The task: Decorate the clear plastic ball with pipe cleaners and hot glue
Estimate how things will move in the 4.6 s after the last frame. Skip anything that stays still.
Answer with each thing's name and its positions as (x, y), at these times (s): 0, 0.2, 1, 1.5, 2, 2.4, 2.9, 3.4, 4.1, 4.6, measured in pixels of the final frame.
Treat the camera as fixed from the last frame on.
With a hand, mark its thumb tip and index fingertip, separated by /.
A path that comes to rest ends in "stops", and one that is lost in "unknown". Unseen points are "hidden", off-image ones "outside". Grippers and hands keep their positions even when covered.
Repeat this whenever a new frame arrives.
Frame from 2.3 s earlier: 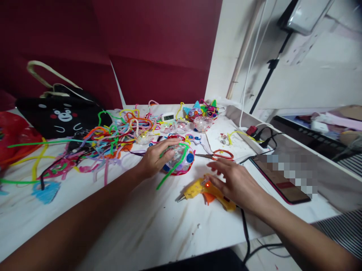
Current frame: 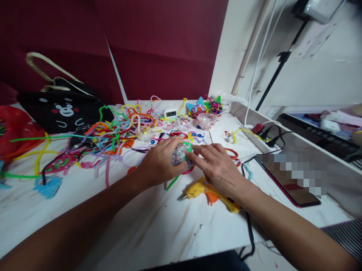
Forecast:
green pipe cleaner: (187, 154) (187, 154) (185, 160) (185, 158) (184, 160) (184, 162) (184, 162) (184, 162) stops
left hand: (185, 161)/(186, 142) (184, 160)/(186, 143) (185, 157)/(193, 152) stops
right hand: (197, 165)/(188, 155) (197, 166)/(188, 156) (198, 166)/(188, 156) (198, 170)/(188, 163) (194, 172)/(186, 164) (194, 172)/(186, 166) (193, 172)/(185, 165) (191, 163)/(190, 159) (190, 160)/(188, 155) (190, 161)/(192, 151)

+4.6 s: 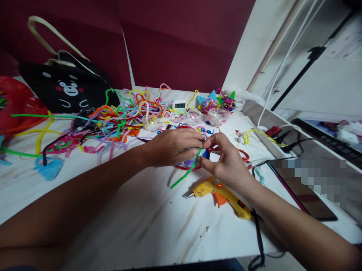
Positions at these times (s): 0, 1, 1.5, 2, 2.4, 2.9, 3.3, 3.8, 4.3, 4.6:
green pipe cleaner: (197, 156) (203, 151) (202, 151) (204, 152) (203, 150) stops
clear plastic ball: (188, 153) (192, 149) (189, 148) (191, 148) (191, 148) (192, 148) stops
left hand: (197, 151)/(206, 150) (191, 144)/(187, 142) (189, 175)/(184, 175) (186, 163)/(184, 167) (186, 154)/(184, 157) (189, 154)/(190, 154) (194, 157)/(190, 157) stops
right hand: (202, 158)/(205, 148) (201, 157)/(206, 137) (202, 158)/(203, 134) (203, 158)/(201, 134) (203, 157)/(200, 136) stops

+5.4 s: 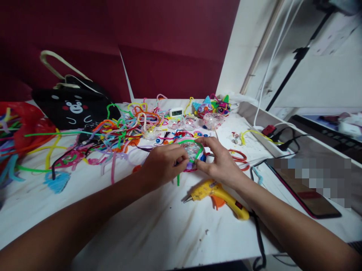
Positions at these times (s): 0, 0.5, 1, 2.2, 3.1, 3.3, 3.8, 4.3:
left hand: (187, 159)/(186, 162) (188, 156)/(187, 159) (190, 157)/(194, 156) (189, 156)/(198, 157) (189, 156)/(198, 153) (189, 155)/(195, 153) (188, 154)/(189, 154) (185, 153)/(189, 152)
right hand: (199, 161)/(195, 143) (200, 160)/(195, 142) (199, 160)/(196, 141) (200, 159)/(202, 138) (210, 151)/(203, 143) (212, 149)/(205, 143) (219, 192)/(216, 193) (227, 205)/(223, 188)

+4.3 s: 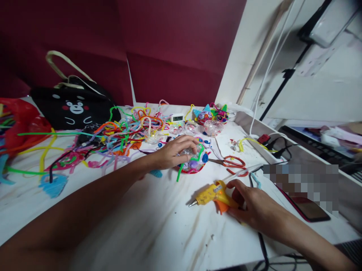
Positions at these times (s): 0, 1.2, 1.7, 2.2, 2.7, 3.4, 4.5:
yellow hot glue gun: (219, 195) (243, 178) (230, 180) (223, 184) (221, 188) (218, 188) (226, 189)
right hand: (230, 209)/(226, 192) (236, 195)/(243, 184) (227, 194)/(226, 185) (226, 192)/(222, 180) (224, 196)/(215, 186) (223, 192)/(217, 186) (224, 197)/(222, 185)

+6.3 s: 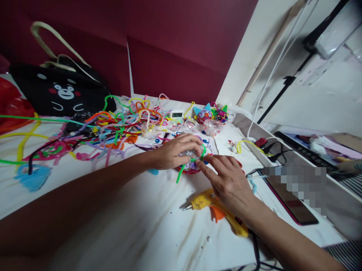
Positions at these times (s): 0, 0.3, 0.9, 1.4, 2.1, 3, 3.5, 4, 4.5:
left hand: (189, 157)/(200, 158) (190, 157)/(199, 158) (190, 155)/(203, 139) (192, 169)/(185, 155) (186, 160)/(189, 159) stops

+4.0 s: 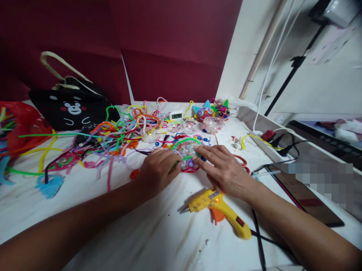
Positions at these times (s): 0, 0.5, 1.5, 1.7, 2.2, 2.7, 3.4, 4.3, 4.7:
left hand: (180, 161)/(181, 163) (181, 161)/(183, 162) (183, 160)/(185, 161) (183, 160)/(185, 160) (181, 159)/(183, 159) (179, 157)/(181, 157) (176, 156)/(179, 157) stops
right hand: (205, 170)/(193, 162) (205, 170)/(193, 160) (205, 170)/(193, 160) (205, 169)/(193, 160) (212, 167)/(197, 151) (203, 161)/(199, 149) (200, 155)/(197, 146) (207, 154)/(199, 147) (203, 159)/(195, 155)

